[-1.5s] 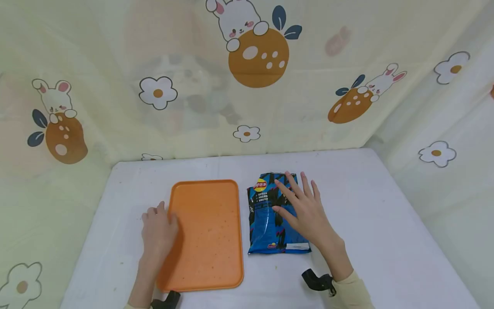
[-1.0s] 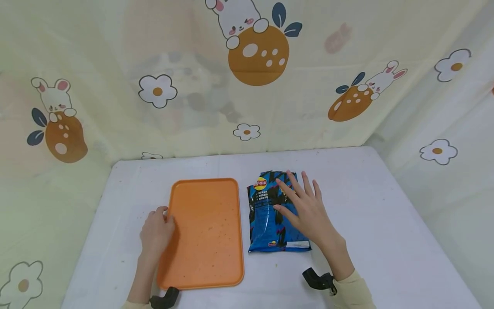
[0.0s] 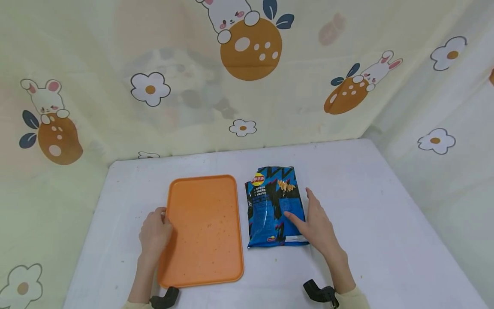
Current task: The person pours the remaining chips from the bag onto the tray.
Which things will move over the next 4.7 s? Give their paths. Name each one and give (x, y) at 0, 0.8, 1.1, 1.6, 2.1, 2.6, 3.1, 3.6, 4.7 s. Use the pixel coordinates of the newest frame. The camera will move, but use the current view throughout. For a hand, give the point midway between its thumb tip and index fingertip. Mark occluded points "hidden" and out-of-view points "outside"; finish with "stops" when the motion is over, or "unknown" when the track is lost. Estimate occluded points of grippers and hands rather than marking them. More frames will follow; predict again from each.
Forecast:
blue chip bag: (276, 208) (276, 208) (276, 208) (276, 207) (275, 207) (276, 205) (276, 205) (274, 203) (268, 185)
right hand: (304, 199) (305, 209) (303, 212) (302, 216) (301, 217) (304, 212) (299, 213) (295, 215) (296, 198)

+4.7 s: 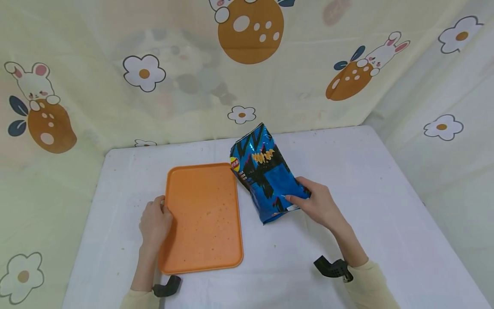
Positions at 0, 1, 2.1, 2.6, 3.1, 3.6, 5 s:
blue chip bag: (268, 174) (238, 185) (236, 190) (234, 191) (235, 194) (236, 193) (229, 186)
right hand: (296, 188) (275, 188) (269, 184) (267, 183) (265, 185) (266, 184) (262, 182)

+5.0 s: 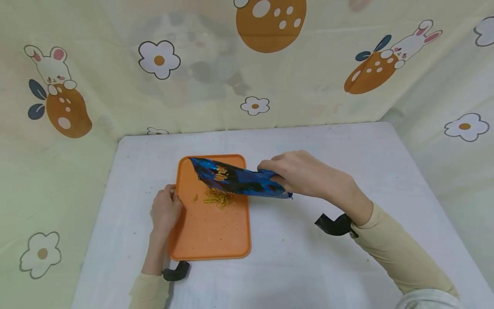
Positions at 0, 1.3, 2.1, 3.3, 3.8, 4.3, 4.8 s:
blue chip bag: (241, 179) (243, 181) (241, 174) (281, 170) (311, 176) (331, 176) (337, 172)
right hand: (275, 176) (275, 177) (276, 174) (312, 183) (338, 186) (357, 187) (362, 185)

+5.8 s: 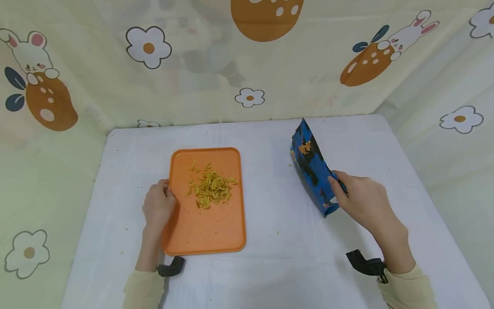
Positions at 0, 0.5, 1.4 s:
blue chip bag: (315, 168) (297, 166) (285, 186)
right hand: (336, 179) (306, 190) (266, 206)

